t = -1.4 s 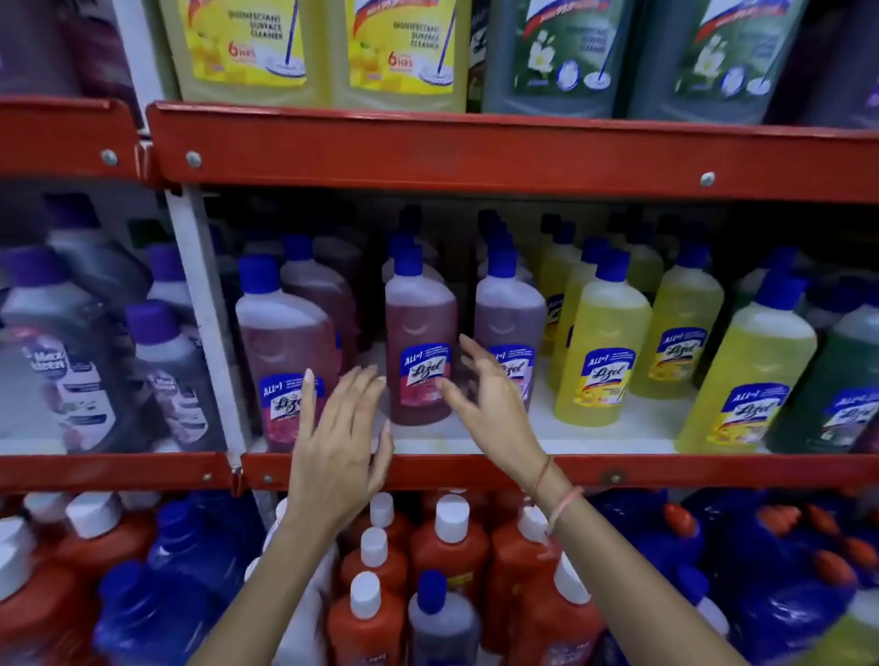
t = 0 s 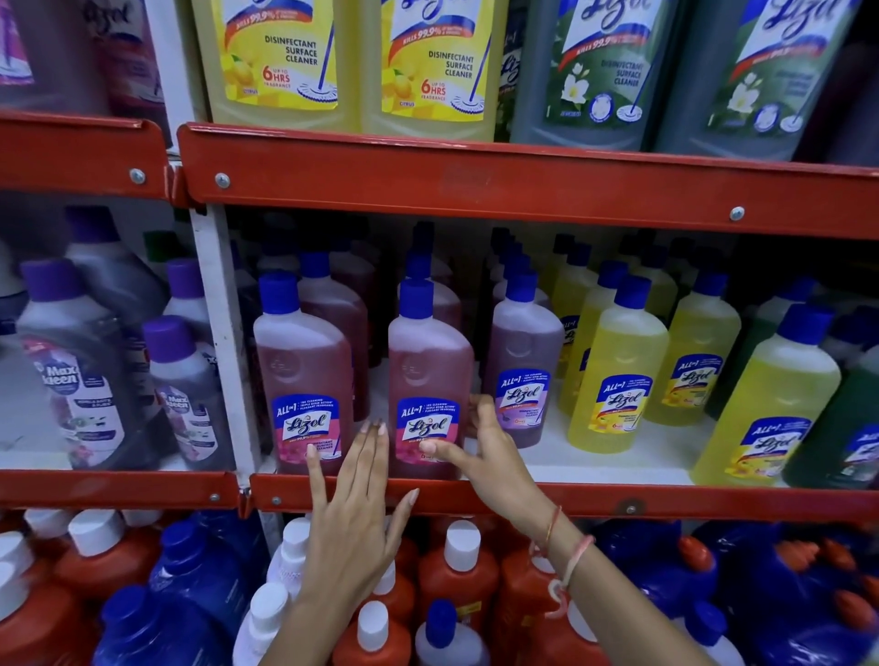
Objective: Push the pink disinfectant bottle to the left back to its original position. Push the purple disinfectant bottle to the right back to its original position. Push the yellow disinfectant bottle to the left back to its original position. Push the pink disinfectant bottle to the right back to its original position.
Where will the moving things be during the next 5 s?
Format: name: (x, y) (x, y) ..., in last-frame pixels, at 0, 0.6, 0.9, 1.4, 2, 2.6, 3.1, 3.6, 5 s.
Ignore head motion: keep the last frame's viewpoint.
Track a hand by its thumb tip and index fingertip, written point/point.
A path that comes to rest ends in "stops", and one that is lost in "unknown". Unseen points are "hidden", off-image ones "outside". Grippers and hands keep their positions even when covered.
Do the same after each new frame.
purple Lizol disinfectant bottle: (522, 364) (522, 364) (521, 365) (528, 384) (534, 394) stops
yellow Lizol disinfectant bottle: (619, 371) (619, 371) (619, 371) (619, 371) (619, 371) (619, 371) (626, 390) (629, 396) (632, 396)
left hand: (411, 491)/(377, 433) (408, 493)/(376, 434) (411, 494)/(377, 433) (412, 491)/(376, 434) (412, 490)/(376, 434) (414, 491)/(377, 433) (414, 494)/(376, 435) (414, 494)/(377, 435) (381, 427)/(414, 407)
right hand: (421, 443)/(453, 408) (485, 403)/(501, 387) (522, 393)/(542, 360) (529, 416)/(531, 383) (549, 425)/(545, 402) (627, 379)/(639, 368) (637, 396)/(643, 379) (644, 421)/(631, 402) (487, 445)/(476, 406)

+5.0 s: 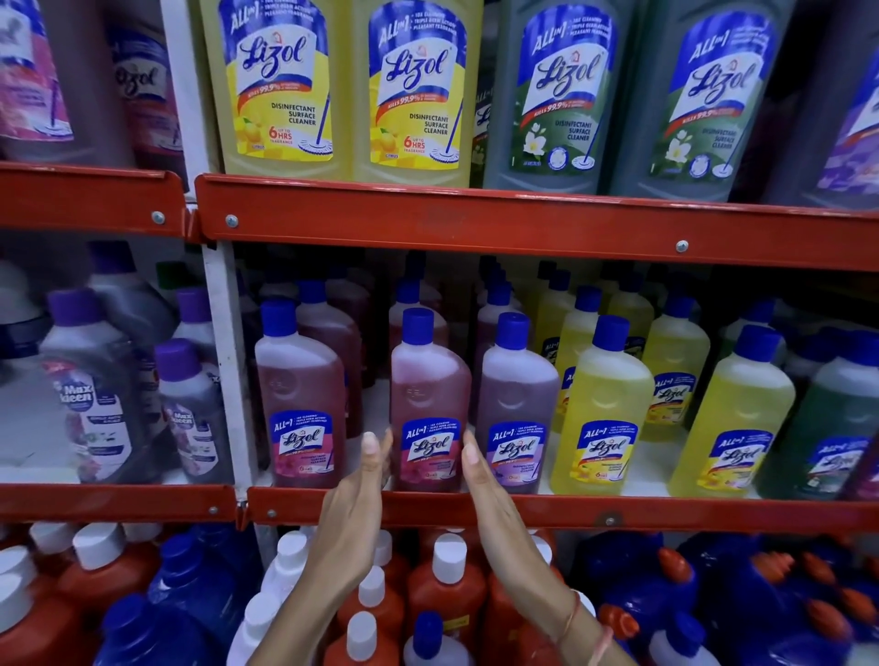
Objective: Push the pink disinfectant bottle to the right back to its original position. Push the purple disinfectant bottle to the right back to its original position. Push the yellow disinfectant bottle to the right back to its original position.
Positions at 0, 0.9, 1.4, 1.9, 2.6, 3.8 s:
purple Lizol disinfectant bottle: (515, 409) (515, 411) (520, 410) (530, 410) stops
yellow Lizol disinfectant bottle: (603, 412) (603, 412) (603, 412) (603, 412) (607, 411) (622, 412)
left hand: (368, 438)/(401, 421) (478, 456)/(474, 435) (495, 441)/(510, 432) (484, 437)/(509, 432) (618, 451)/(580, 421) (587, 436)/(594, 437)
right hand: (464, 453)/(459, 421) (557, 452)/(545, 427) (448, 648)/(441, 602) (582, 448)/(546, 427) (674, 445)/(653, 427) (702, 438)/(647, 425)

